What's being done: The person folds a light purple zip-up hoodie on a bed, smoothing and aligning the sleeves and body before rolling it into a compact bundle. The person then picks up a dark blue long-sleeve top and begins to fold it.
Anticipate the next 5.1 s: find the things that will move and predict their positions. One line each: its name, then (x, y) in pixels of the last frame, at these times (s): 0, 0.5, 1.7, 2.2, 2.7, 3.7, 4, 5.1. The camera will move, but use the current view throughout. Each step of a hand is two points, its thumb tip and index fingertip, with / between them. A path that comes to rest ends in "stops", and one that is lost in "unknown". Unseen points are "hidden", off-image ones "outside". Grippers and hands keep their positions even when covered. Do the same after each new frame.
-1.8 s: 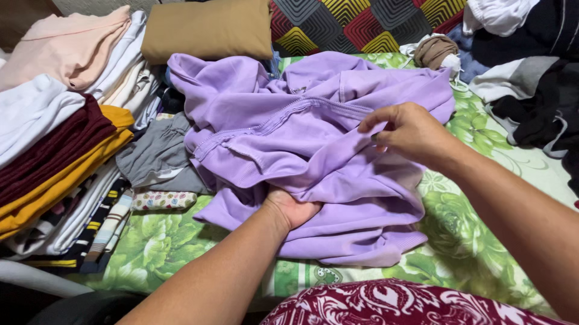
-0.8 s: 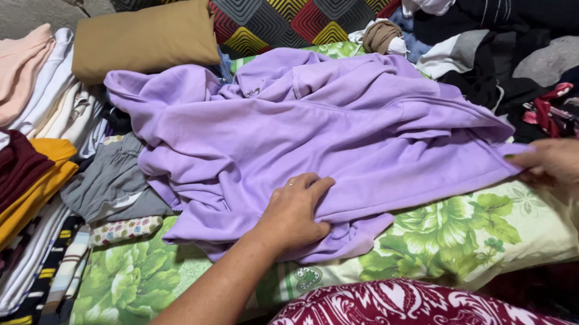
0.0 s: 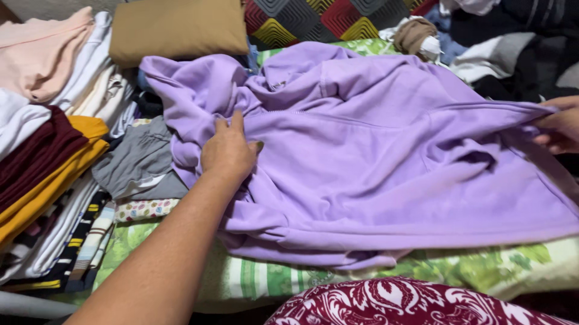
light purple zip-up hoodie: (348, 149) (348, 161) (299, 157) (305, 149) (305, 149) (315, 152) (329, 144) (337, 133)
left hand: (257, 145)/(235, 114) (202, 162)/(198, 155) (238, 224)/(251, 216) (229, 184)/(232, 193) (148, 192)/(157, 190) (146, 176)/(167, 181) (176, 144)/(196, 137) (179, 137)/(143, 124)
right hand: (528, 124)/(518, 120) (494, 112)/(497, 100) (273, 209)/(261, 191) (340, 185)/(327, 146) (317, 208)/(315, 196) (466, 158)/(479, 151) (494, 129)/(508, 130) (501, 118)/(499, 120)

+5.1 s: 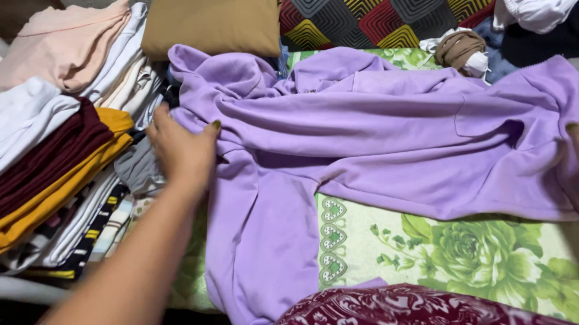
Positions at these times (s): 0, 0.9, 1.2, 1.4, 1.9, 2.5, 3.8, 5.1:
light purple zip-up hoodie: (366, 135) (356, 133) (354, 132) (347, 123) (359, 112) (354, 111) (363, 134) (325, 159)
left hand: (213, 124)/(178, 107) (292, 189)/(306, 170) (292, 189)/(299, 185) (340, 189)/(347, 175) (377, 169)/(375, 165) (391, 189)/(389, 178) (406, 218)/(404, 214) (205, 259)/(206, 234)
right hand: (531, 137)/(528, 138) (569, 161)/(570, 157) outside/(577, 156) outside outside outside outside (315, 247)/(319, 241)

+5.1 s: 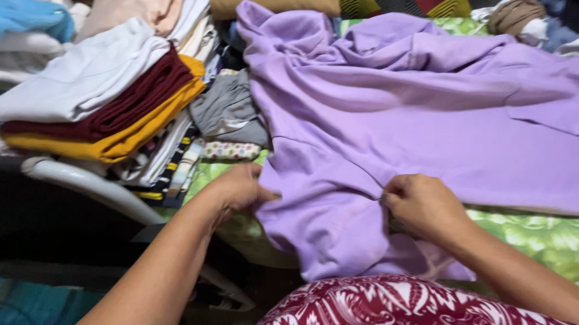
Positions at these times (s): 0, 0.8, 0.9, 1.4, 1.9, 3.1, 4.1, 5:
light purple zip-up hoodie: (403, 117) (421, 142) (422, 141) (452, 144) (443, 138) (394, 127) (368, 111) (425, 115)
left hand: (283, 198)/(280, 181) (271, 163)/(277, 162) (265, 165)/(273, 161) (260, 180)/(267, 172) (263, 189)/(260, 192) (249, 142)/(245, 147) (243, 145)/(237, 153) (376, 119)/(369, 93)
right hand: (384, 198)/(385, 196) (358, 197)/(350, 178) (363, 203)/(358, 186) (396, 242)/(383, 216) (407, 273)/(387, 267) (332, 84)/(327, 83) (273, 48)/(280, 40) (459, 89)/(454, 81)

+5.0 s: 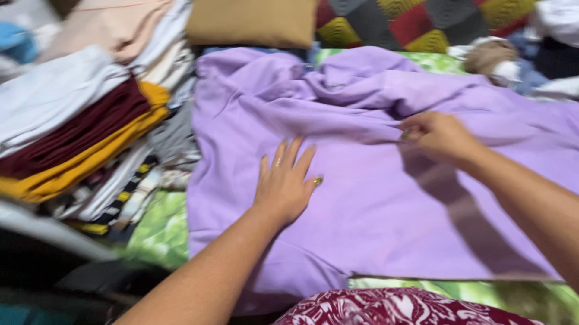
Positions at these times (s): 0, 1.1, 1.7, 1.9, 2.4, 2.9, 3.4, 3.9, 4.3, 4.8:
light purple zip-up hoodie: (371, 167) (382, 172) (377, 167) (377, 166) (385, 165) (387, 170) (383, 175) (363, 173) (367, 175) (374, 161)
left hand: (314, 172)/(309, 143) (317, 174)/(295, 140) (384, 288)/(416, 251) (376, 270)/(413, 246) (366, 240)/(380, 213) (240, 215)/(208, 213) (241, 255)/(240, 240) (240, 197)/(245, 192) (265, 231)/(269, 229) (236, 152)/(255, 158)
right hand: (409, 139)/(407, 129) (460, 182)/(458, 156) outside outside (464, 212)/(469, 195) (340, 216)/(337, 215) (325, 214)/(322, 211) (247, 289)/(263, 283) (262, 212)/(266, 235) (288, 181)/(281, 167)

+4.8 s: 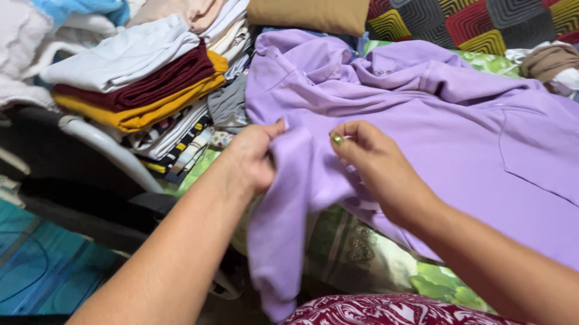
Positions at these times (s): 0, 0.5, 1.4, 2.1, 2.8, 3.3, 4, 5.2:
light purple zip-up hoodie: (412, 144) (435, 147) (439, 155) (431, 160) (433, 154) (428, 166) (450, 150) (448, 161)
left hand: (285, 123)/(301, 131) (349, 130)/(344, 118) (325, 160)/(315, 158) (389, 156)/(391, 141) (375, 229)/(380, 225) (358, 159)/(356, 142) (435, 187)/(439, 161) (371, 194)/(387, 168)
right hand: (332, 144)/(326, 136) (459, 161)/(442, 167) outside outside outside outside (505, 192)/(517, 179) outside

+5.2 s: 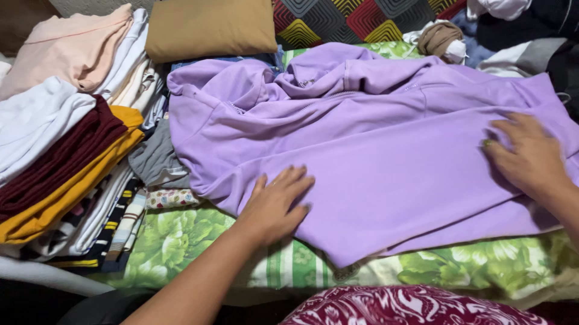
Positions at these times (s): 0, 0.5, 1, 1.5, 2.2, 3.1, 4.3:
light purple zip-up hoodie: (362, 149) (354, 140) (352, 134) (353, 148) (363, 162) (355, 157) (357, 151)
left hand: (301, 211)/(309, 178) (303, 230)/(330, 195) (311, 209)/(330, 191) (297, 272)/(333, 239) (200, 185)/(172, 173) (274, 105)/(276, 102) (263, 72)/(288, 92)
right hand: (486, 145)/(492, 129) (485, 240)/(452, 181) (480, 190)/(453, 160) (536, 223)/(488, 195) (514, 146)/(529, 133) (373, 54)/(371, 48) outside

